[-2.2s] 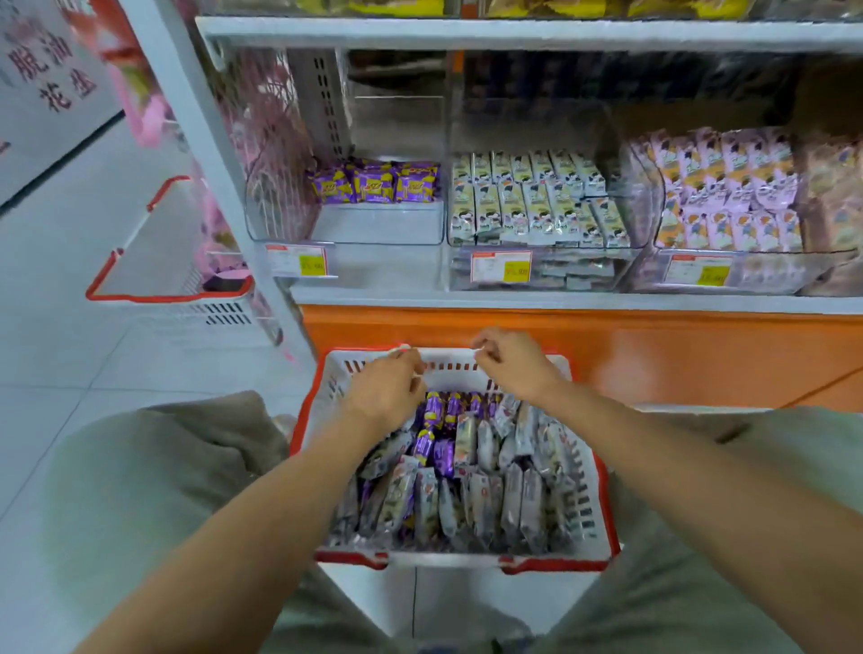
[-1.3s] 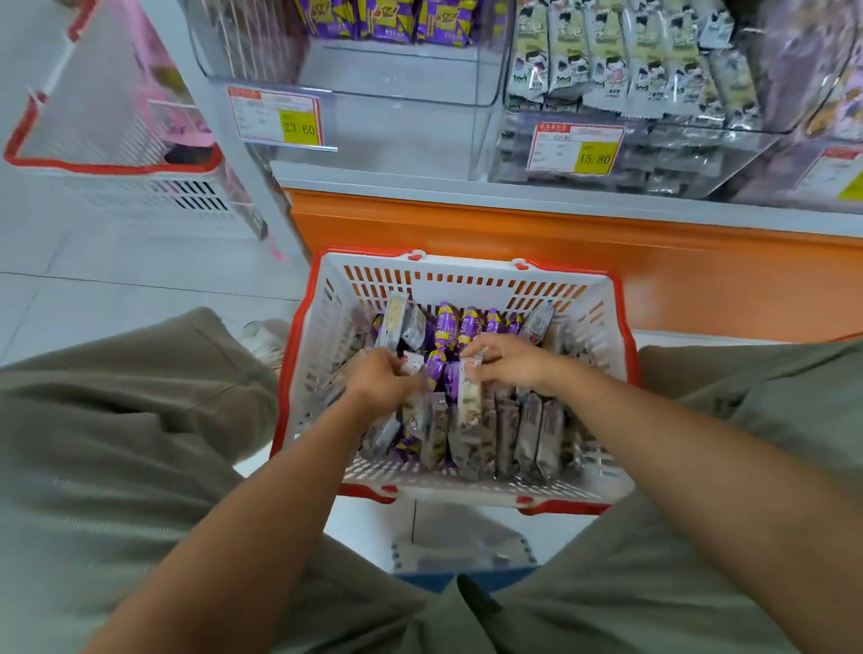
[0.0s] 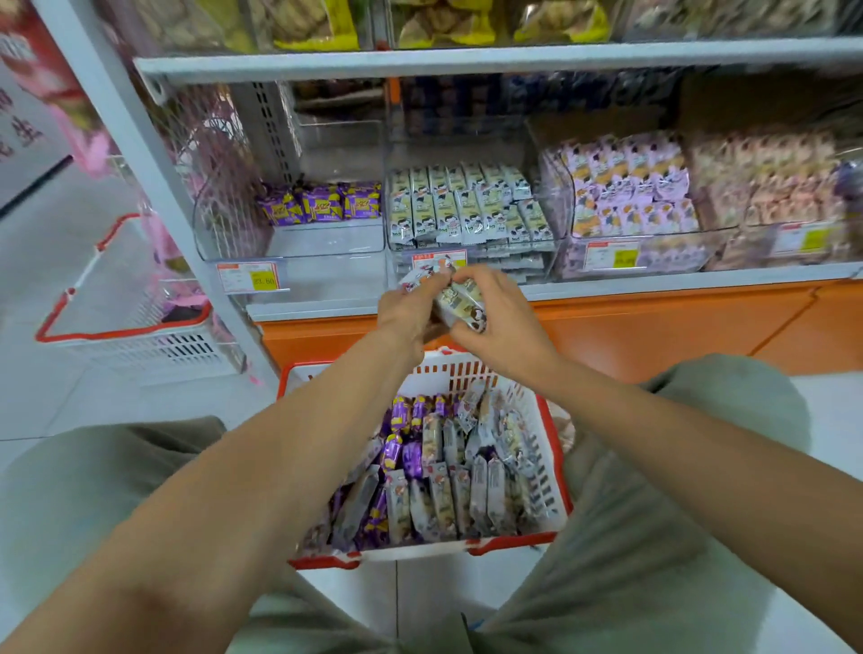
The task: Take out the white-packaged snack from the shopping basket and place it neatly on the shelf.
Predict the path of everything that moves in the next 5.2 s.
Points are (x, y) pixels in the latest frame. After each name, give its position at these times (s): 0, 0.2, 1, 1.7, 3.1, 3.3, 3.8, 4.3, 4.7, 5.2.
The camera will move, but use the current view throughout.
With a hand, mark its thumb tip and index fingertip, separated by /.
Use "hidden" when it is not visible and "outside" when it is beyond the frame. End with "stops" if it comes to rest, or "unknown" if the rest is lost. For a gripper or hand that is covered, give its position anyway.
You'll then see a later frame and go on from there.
pair of white snack packets: (456, 298) (505, 230) (521, 211) (529, 214) (538, 213) stops
pair of white snack packets: hidden hidden hidden hidden (364, 409) (366, 408) (401, 384) (397, 372) (407, 386) (419, 380)
left hand: (452, 273)/(440, 292) (476, 215)/(477, 233) (484, 233)/(490, 203) (477, 239)/(485, 210) (357, 420)/(345, 409) (358, 413)/(357, 409) (367, 392)/(388, 392) (380, 368)/(407, 375) (400, 365)/(387, 383) (431, 369)/(394, 377)
right hand: (453, 321)/(456, 278) (504, 248)/(512, 213) (516, 221)/(536, 203) (513, 220)/(517, 196) (468, 406)/(468, 397) (457, 395)/(458, 391) (435, 378)/(433, 368) (418, 381)/(416, 360) (447, 358)/(439, 340) (425, 339)/(436, 319)

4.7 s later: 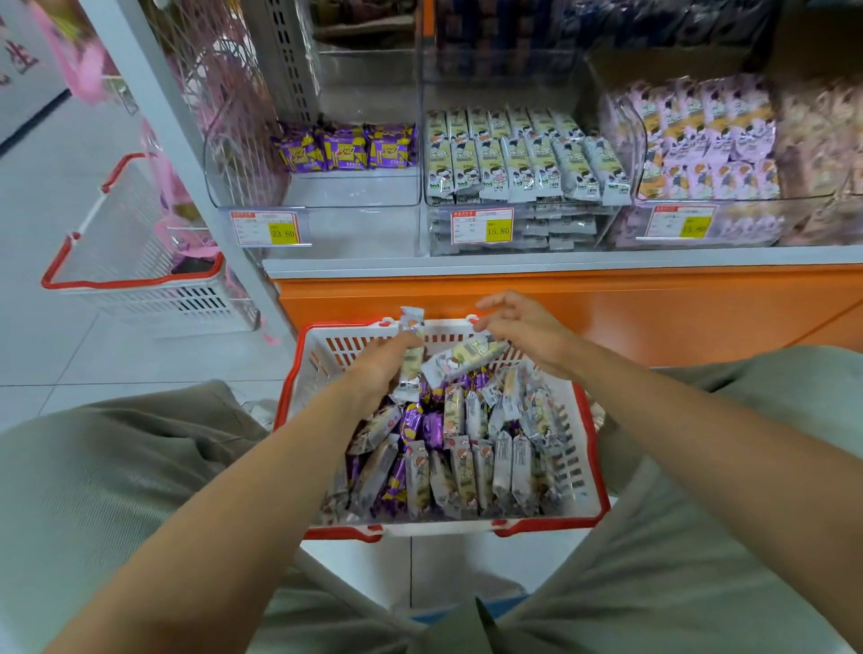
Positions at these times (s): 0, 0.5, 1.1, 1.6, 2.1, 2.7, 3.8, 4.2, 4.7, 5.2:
pair of white snack packets: (437, 359) (450, 352) (467, 292) (526, 157) (472, 99) (449, 104) (448, 118) stops
left hand: (430, 336)/(412, 352) (464, 342)/(420, 346) (476, 284)/(485, 297) (431, 168)/(427, 155) (439, 114)/(419, 96) (437, 121)/(421, 88) (431, 123)/(418, 106) (412, 279)/(413, 273) (413, 413)/(405, 398) (457, 413)/(439, 411)
right hand: (483, 330)/(474, 310) (460, 308)/(472, 287) (468, 321)/(476, 271) (529, 172)/(544, 134) (472, 98)/(492, 83) (439, 113)/(451, 90) (483, 99)/(468, 84) (473, 252)/(459, 255) (504, 391)/(520, 363) (498, 401)/(520, 370)

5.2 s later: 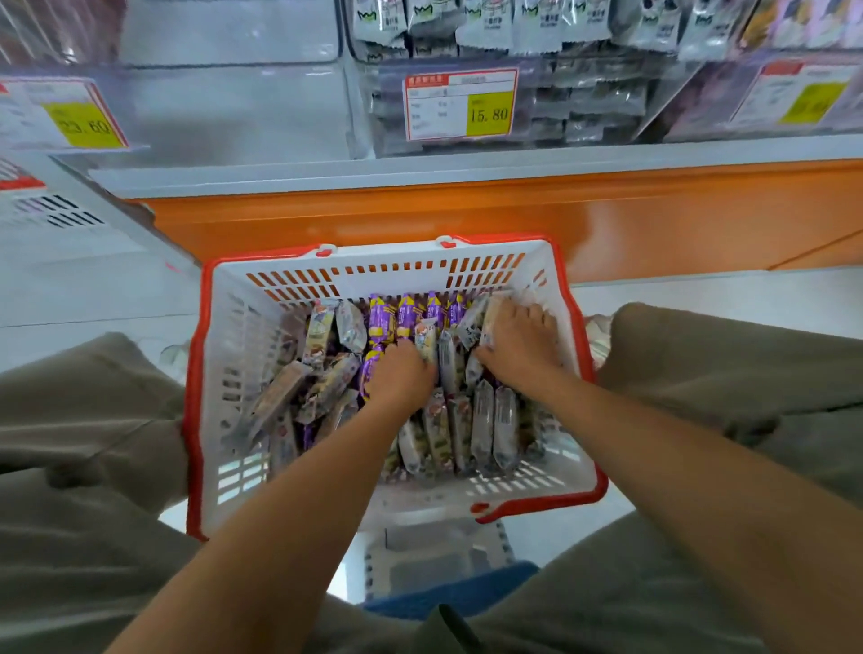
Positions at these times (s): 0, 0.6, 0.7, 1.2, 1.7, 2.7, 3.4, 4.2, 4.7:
pair of white snack packets: (494, 318) (449, 329) (447, 327) (456, 329) (441, 317) (428, 262) outside outside outside
left hand: (429, 360)/(407, 356) (424, 344)/(417, 364) (431, 353)/(419, 363) (440, 356)/(423, 365) (428, 324)/(435, 317) (457, 288)/(445, 290) outside outside outside
right hand: (478, 345)/(506, 303) (471, 318)/(470, 298) (473, 324)/(472, 304) (489, 335)/(471, 325) (473, 333)/(453, 302) (437, 346)/(446, 257) outside outside outside

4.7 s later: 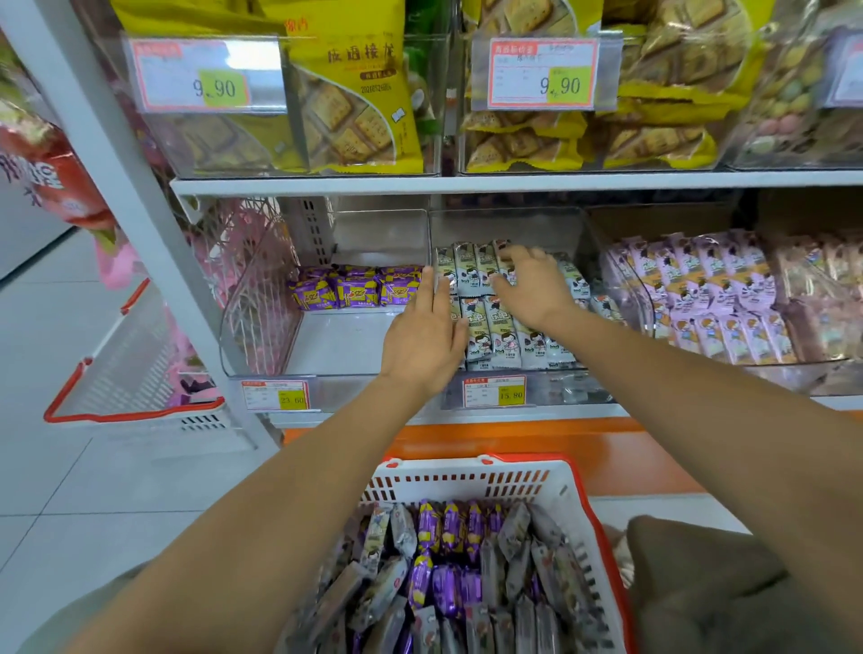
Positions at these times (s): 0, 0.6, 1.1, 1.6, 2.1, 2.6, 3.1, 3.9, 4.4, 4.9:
pair of white snack packets: hidden outside outside outside (488, 630) (483, 543) (550, 425) (538, 261) (535, 263) (532, 265)
left hand: (463, 313)/(444, 272) (414, 498)/(414, 501) (473, 630)/(454, 623) (508, 631)/(485, 611) (485, 583)/(472, 588) (462, 499)/(456, 523) (489, 388)/(490, 400) (510, 285)/(499, 260) (516, 288)/(507, 264) (516, 289)/(504, 263)
right hand: (493, 273)/(504, 249) (471, 482)/(467, 485) (511, 626)/(513, 590) (522, 610)/(501, 600) (509, 584)/(494, 545) (482, 559)/(489, 506) (557, 443)/(559, 391) (542, 264)/(570, 242) (529, 274)/(548, 251) (531, 276)/(551, 262)

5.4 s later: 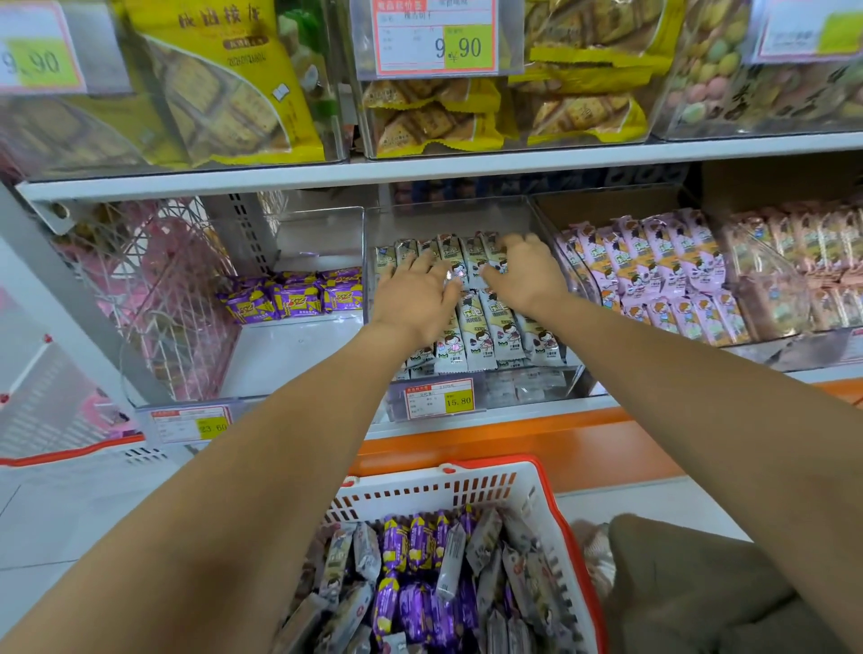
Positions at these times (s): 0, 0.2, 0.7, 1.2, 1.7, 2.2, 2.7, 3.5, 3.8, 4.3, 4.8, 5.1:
white snack packet: hidden hidden outside outside (462, 612) (446, 590) (424, 585) (431, 531) (448, 520) (496, 381) (491, 293) (467, 309)
white snack packet: hidden hidden outside outside (488, 627) (468, 592) (446, 591) (451, 548) (468, 546) (531, 413) (516, 293) (496, 304)
left hand: (455, 275)/(445, 257) (451, 282)/(442, 274) (411, 481)/(413, 467) outside (467, 642)/(469, 648) (451, 608)/(448, 596) (444, 586)/(441, 580) (457, 525)/(453, 531) (450, 500)/(446, 509) (462, 361)/(460, 377) (442, 337)/(430, 306) (434, 338)/(424, 306)
right hand: (482, 264)/(502, 242) (486, 263)/(485, 248) (454, 493)/(458, 500) (509, 646)/(517, 607) (487, 625)/(483, 574) (455, 577)/(463, 540) (448, 595)/(442, 545) (449, 586)/(449, 516) (474, 575)/(467, 501) (508, 424)/(522, 358) (500, 311)/(526, 274) (482, 309)/(496, 283)

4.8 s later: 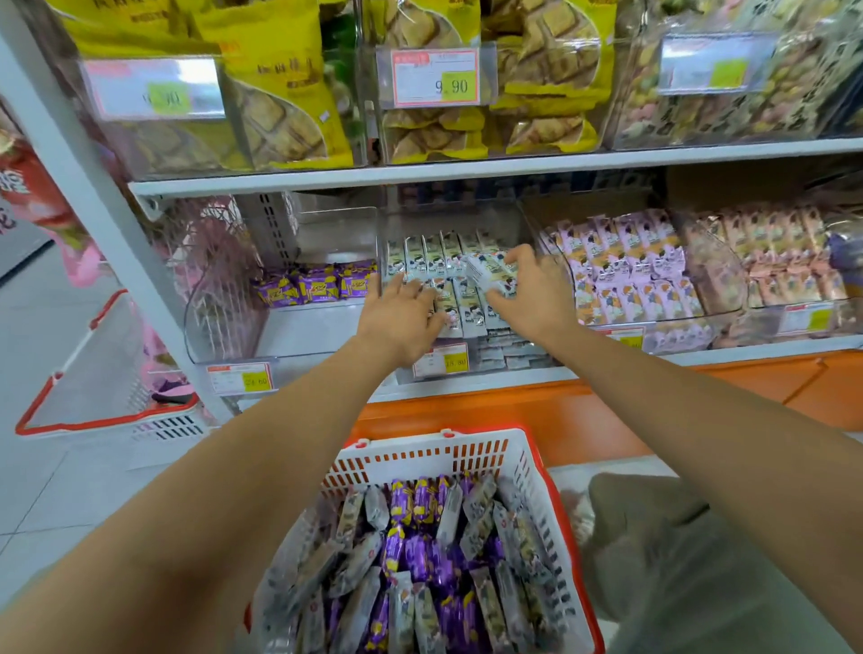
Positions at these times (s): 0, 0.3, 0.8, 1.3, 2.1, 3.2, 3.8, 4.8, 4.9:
white snack packet: (483, 275) (463, 289) (477, 292) (477, 292) (477, 292) (408, 258) (395, 246) hidden hidden
white snack packet: (500, 270) (487, 281) (499, 288) (526, 237) (509, 245) (515, 250) (515, 250) (515, 250) hidden
left hand: (442, 308)/(433, 286) (436, 309)/(428, 286) (454, 293)/(448, 277) (452, 264)/(449, 263) (447, 271)/(449, 257) (377, 284)/(370, 258) (377, 280)/(375, 257) (418, 529)/(419, 521) (431, 528)/(428, 516)
right hand: (490, 287)/(511, 258) (475, 286)/(487, 266) (495, 302)/(483, 267) (540, 238)/(534, 216) (511, 253)/(514, 247) (414, 269)/(424, 252) (400, 273)/(394, 239) (477, 524)/(486, 478) (476, 521)/(477, 484)

